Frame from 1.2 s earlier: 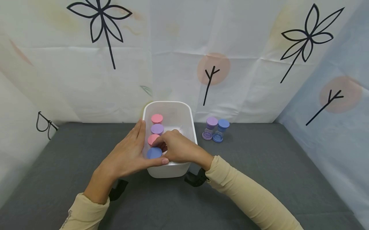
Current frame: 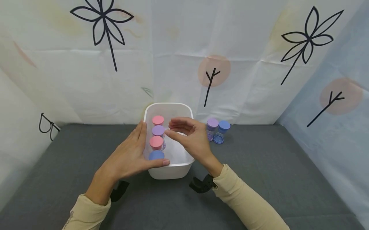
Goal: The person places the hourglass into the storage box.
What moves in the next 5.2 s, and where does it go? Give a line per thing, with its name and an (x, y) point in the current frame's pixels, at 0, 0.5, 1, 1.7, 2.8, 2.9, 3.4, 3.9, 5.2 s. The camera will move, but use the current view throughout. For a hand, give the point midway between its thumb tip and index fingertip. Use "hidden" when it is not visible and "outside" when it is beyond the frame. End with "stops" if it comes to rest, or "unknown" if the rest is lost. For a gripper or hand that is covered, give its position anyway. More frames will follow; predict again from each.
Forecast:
blue hourglass: (221, 132) (221, 132) (221, 132) (221, 132) (227, 127) (229, 124) (226, 118) (200, 127) (177, 148)
right hand: (167, 128) (183, 129) (206, 118) (226, 116) (229, 119) (230, 116) (229, 111) (203, 123) (172, 146)

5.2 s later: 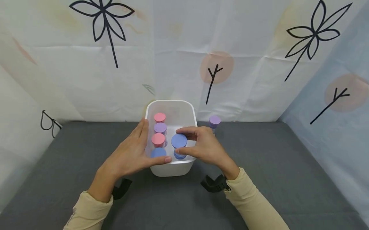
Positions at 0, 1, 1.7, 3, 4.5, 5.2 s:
blue hourglass: (179, 146) (175, 152) stops
right hand: (174, 144) (170, 155) (170, 158) (170, 145) (214, 120) (217, 118)

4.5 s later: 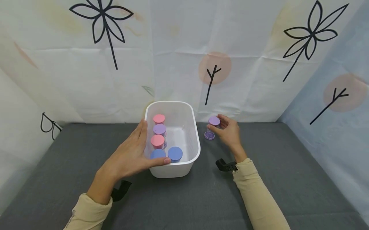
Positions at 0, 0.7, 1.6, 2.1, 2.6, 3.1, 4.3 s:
purple hourglass: (212, 128) (216, 125) (194, 125) (180, 132) (177, 136) (177, 138) hidden
right hand: (213, 121) (216, 118) (202, 120) (181, 125) (173, 132) (173, 135) unknown

